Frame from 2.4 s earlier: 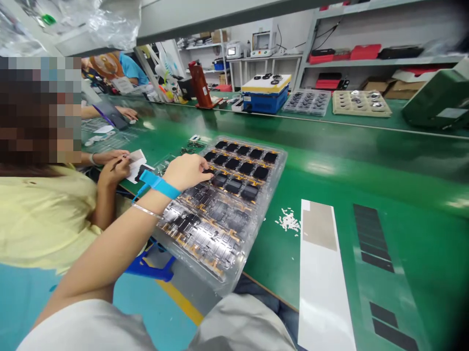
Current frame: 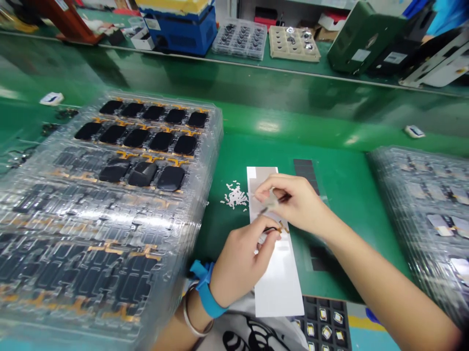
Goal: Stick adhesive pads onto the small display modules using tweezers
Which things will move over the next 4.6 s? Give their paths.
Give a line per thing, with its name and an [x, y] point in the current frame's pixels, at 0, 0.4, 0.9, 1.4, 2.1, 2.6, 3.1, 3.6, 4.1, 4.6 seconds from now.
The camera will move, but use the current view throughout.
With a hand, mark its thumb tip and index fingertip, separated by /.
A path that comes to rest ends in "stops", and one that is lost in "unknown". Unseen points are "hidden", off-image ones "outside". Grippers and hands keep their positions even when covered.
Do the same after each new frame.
small black display module with orange flex cable: [270, 233] [267, 234] [258, 231] [261, 228] [259, 227] [259, 226] [278, 232] [284, 239] [285, 238] [273, 231]
black tweezers with tape-wrapped handle: [274, 204] [255, 190] [302, 211] [300, 211] [299, 221] [302, 224] [333, 186] [328, 195] [330, 194] [350, 238]
left hand: [275, 234]/[280, 239] [275, 234]/[278, 233] [266, 226]/[262, 227] [265, 226]/[264, 229] [262, 224]/[261, 226] [263, 224]/[260, 226] [279, 235]/[284, 234] [285, 241]/[289, 241] [285, 239]/[289, 238] [272, 219]/[270, 225]
right hand: [261, 198]/[259, 203] [249, 191]/[243, 194] [267, 220]/[274, 228] [265, 227]/[272, 233] [264, 221]/[269, 227] [265, 221]/[271, 230] [312, 183]/[300, 202] [297, 197]/[298, 200] [303, 197]/[306, 199] [315, 229]/[327, 231]

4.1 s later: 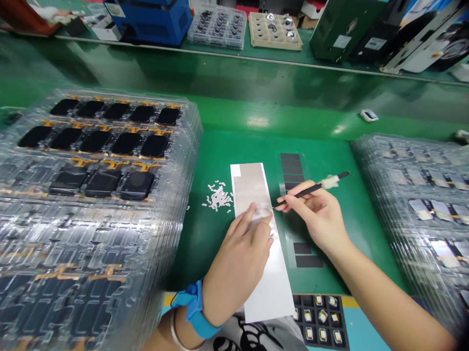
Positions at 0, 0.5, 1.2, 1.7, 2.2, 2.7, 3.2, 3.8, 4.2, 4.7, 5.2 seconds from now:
small black display module with orange flex cable: [270, 237] [253, 234] [253, 233] [253, 232] [253, 234] [246, 237] [299, 257] [300, 256] [298, 254] hidden hidden
black tweezers with tape-wrapped handle: [312, 188] [332, 235] [331, 242] [330, 241] [330, 243] [367, 241] [379, 248] [378, 245] [378, 243] [378, 243] [381, 242]
left hand: [270, 238]/[275, 236] [252, 221]/[251, 227] [250, 226]/[254, 228] [252, 227]/[254, 228] [250, 226]/[252, 229] [260, 230]/[246, 233] [302, 260]/[305, 262] [301, 258]/[305, 262] [299, 256]/[304, 259] [299, 257]/[313, 264] [303, 256]/[315, 257]
right hand: [286, 193]/[289, 195] [297, 228]/[308, 229] [292, 230]/[306, 233] [290, 231]/[303, 233] [290, 232]/[304, 234] [329, 226]/[343, 229] [337, 242]/[341, 242] [339, 240]/[345, 242] [340, 238]/[346, 240] [338, 238]/[345, 237] [342, 236]/[347, 238]

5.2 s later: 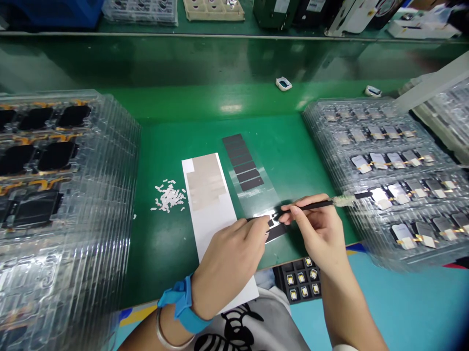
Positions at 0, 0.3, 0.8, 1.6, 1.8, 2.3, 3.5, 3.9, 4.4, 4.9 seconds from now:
small black display module with orange flex cable: hidden hidden hidden [207, 226] [208, 219] stops
black tweezers with tape-wrapped handle: [322, 204] [323, 203] [333, 203] [281, 218] [270, 218] [267, 216] [270, 215] [272, 223] [271, 229] [275, 229]
left hand: [260, 235]/[271, 232] [261, 235]/[273, 230] [260, 235]/[274, 234] [217, 220]/[229, 214] [212, 218]/[224, 197] [208, 221]/[219, 187] [209, 220]/[217, 187] [208, 220]/[217, 187] [209, 222]/[216, 185] [209, 219]/[220, 187]
right hand: [292, 207]/[296, 207] [292, 206]/[295, 207] [298, 204]/[305, 205] [236, 219]/[245, 218] [233, 216]/[238, 216] [230, 215]/[237, 214] [232, 215]/[236, 212] [232, 217]/[238, 217] [228, 224]/[231, 225] [233, 223]/[238, 222]

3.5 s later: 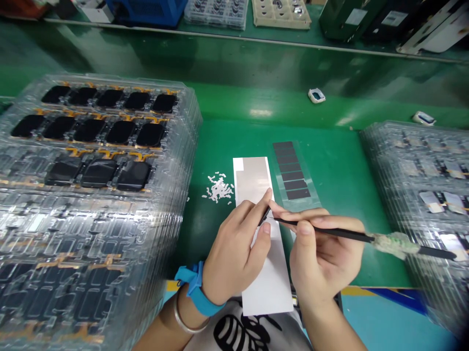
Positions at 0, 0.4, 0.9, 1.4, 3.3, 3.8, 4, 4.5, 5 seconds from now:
small black display module with orange flex cable: [63, 173] [63, 173] [63, 173] [63, 173] [63, 173] [47, 177] [26, 174] [250, 244] [234, 222]
black tweezers with tape-wrapped handle: [359, 236] [363, 245] [360, 251] [368, 253] hidden hidden hidden [360, 263] [262, 246]
right hand: [298, 223]/[316, 223] [298, 225]/[318, 229] [291, 231]/[309, 234] [300, 232]/[320, 234] unknown

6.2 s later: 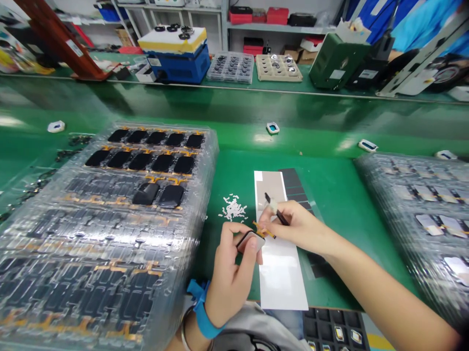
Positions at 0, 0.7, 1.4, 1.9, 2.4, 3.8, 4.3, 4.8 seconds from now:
small black display module with orange flex cable: [250, 242] [248, 242] [248, 242] [284, 245] [284, 243] [270, 238] [274, 240] [274, 242]
black tweezers with tape-wrapped handle: [277, 212] [280, 217] [281, 213] [320, 196] [315, 198] [351, 258] stops
left hand: [251, 234]/[250, 238] [253, 234]/[251, 236] [255, 234]/[251, 236] [282, 246]/[290, 248] [284, 243]/[289, 246] [270, 226]/[274, 231] [279, 230]/[280, 231] [277, 229]/[280, 231]
right hand: [254, 226]/[263, 234] [256, 231]/[261, 244] [267, 220]/[267, 231] [296, 200]/[298, 202] [292, 200]/[292, 203] [318, 243]/[328, 247] stops

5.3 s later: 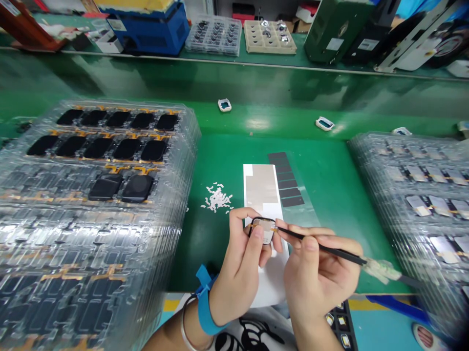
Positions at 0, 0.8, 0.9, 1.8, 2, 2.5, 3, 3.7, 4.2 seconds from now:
small black display module with orange flex cable: [262, 230] [268, 239] [275, 245] [296, 245] [286, 244] [262, 240] [256, 236] [256, 227] [256, 226]
black tweezers with tape-wrapped handle: [344, 254] [392, 245] [393, 242] [374, 232] [389, 233] [398, 273] [370, 275] [347, 262] [347, 256]
left hand: [259, 223]/[263, 225] [281, 236]/[274, 230] [288, 246]/[281, 235] [301, 248]/[300, 249] [298, 246]/[291, 251] [275, 241]/[277, 245] [263, 234]/[277, 227] [260, 234]/[267, 199] [259, 234]/[266, 197]
right hand: [306, 236]/[318, 241] [350, 235]/[357, 237] [347, 236]/[353, 237] [340, 231]/[345, 232] [358, 229]/[365, 231] [317, 251]/[346, 255] [298, 247]/[321, 253] [287, 241]/[306, 243] [288, 238]/[306, 241]

